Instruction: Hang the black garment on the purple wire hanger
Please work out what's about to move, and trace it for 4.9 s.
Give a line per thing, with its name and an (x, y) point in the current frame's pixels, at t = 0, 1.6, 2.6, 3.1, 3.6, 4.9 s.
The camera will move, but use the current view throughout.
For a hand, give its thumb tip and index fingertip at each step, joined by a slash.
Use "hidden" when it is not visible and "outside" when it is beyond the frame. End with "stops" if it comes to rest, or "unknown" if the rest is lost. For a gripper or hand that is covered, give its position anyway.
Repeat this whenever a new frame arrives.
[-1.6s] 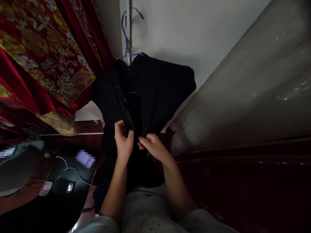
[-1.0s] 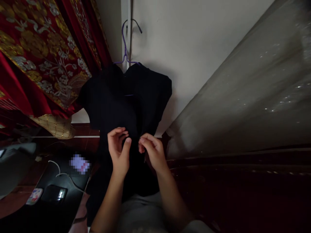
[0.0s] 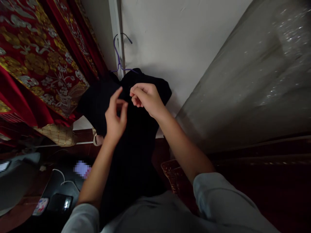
black garment: (131, 133) (124, 161) (120, 152) (129, 134) (127, 135) (119, 161)
purple wire hanger: (120, 68) (120, 68) (118, 75) (118, 69) (116, 70) (101, 117)
left hand: (130, 105)/(126, 96) (127, 127)/(121, 130) (96, 103)/(100, 98) (95, 90)/(94, 86) (91, 87)/(90, 85) (104, 101)/(97, 104)
right hand: (127, 86)/(132, 94) (133, 119)/(136, 122) (138, 102)/(144, 106) unknown

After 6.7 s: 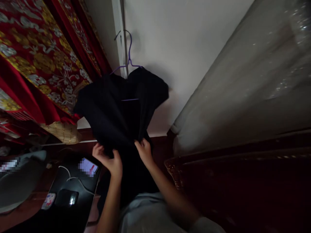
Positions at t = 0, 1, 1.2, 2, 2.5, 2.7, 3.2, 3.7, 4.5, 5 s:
black garment: (125, 133) (127, 126) (130, 129) (129, 127) (135, 132) (131, 135) (128, 132) (130, 146) (130, 150) (127, 155)
left hand: (117, 149)/(108, 146) (140, 145)/(137, 141) (139, 144)/(136, 141) (142, 146)/(142, 141) (133, 112)/(135, 107) (131, 82)/(129, 77) (70, 71)/(86, 71) (111, 120)/(110, 125) (120, 132)/(116, 132) (110, 139)/(112, 141)
right hand: (135, 140)/(135, 141) (136, 143)/(136, 139) (136, 140)/(136, 139) (143, 119)/(141, 119) (137, 79)/(135, 78) (136, 80)/(135, 78) (132, 109)/(130, 110) (126, 121)/(123, 117) (140, 93)/(131, 88) (128, 94)/(126, 94)

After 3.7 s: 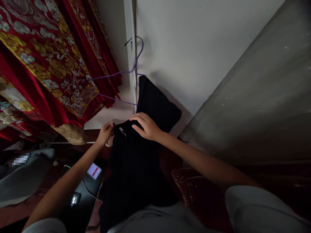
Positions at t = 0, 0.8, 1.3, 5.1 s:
black garment: (135, 152) (135, 156) (132, 161) (133, 132)
purple wire hanger: (134, 72) (134, 72) (134, 72) (145, 62)
left hand: (117, 123)/(115, 128) (125, 136)/(122, 135) (115, 143)/(117, 145) (99, 104)/(97, 111)
right hand: (132, 125)/(129, 121) (149, 98)/(140, 92) (135, 98)/(133, 97) unknown

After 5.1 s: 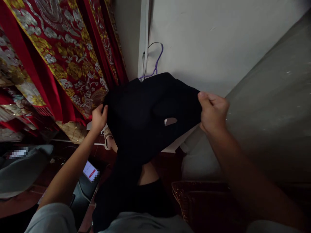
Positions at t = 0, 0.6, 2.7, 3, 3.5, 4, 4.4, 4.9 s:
black garment: (136, 136) (134, 136) (145, 139) (136, 128) (129, 135) (133, 136) (142, 137) (136, 133)
purple wire hanger: (155, 71) (129, 66) (144, 79) stops
left hand: (106, 105)/(103, 112) (105, 106)/(103, 95) (127, 127)/(128, 131) (135, 145)/(133, 144) (141, 151)/(136, 151) (138, 157)/(142, 150) (142, 147)/(144, 148) (142, 150)/(142, 148)

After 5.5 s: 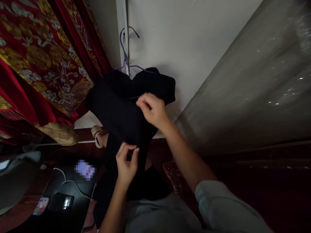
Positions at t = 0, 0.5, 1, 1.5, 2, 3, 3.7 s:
black garment: (127, 129) (140, 128) (127, 136) (131, 137) (130, 138) (131, 147) (130, 159)
left hand: (137, 149)/(138, 151) (137, 118)/(140, 112) (138, 71)/(136, 79) (140, 88)/(139, 89) (137, 86)/(136, 91) (107, 120)/(107, 125) unknown
right hand: (138, 102)/(139, 108) (143, 63)/(142, 71) (142, 74)/(140, 80) (145, 79)/(142, 86) (140, 84)/(143, 96) (133, 137)/(134, 134) (136, 135)/(135, 134)

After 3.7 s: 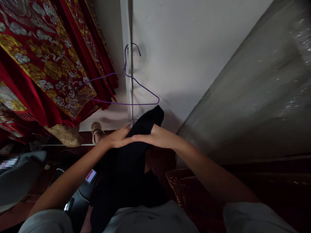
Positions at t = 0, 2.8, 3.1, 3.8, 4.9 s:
black garment: (129, 162) (133, 129) (129, 160) (125, 137) (130, 137)
purple wire hanger: (124, 79) (110, 70) (98, 90) (147, 67) (135, 75)
right hand: (135, 139)/(135, 138) (185, 51)/(169, 66) (137, 107)/(134, 102) (155, 106)/(162, 82) (143, 153)/(144, 155)

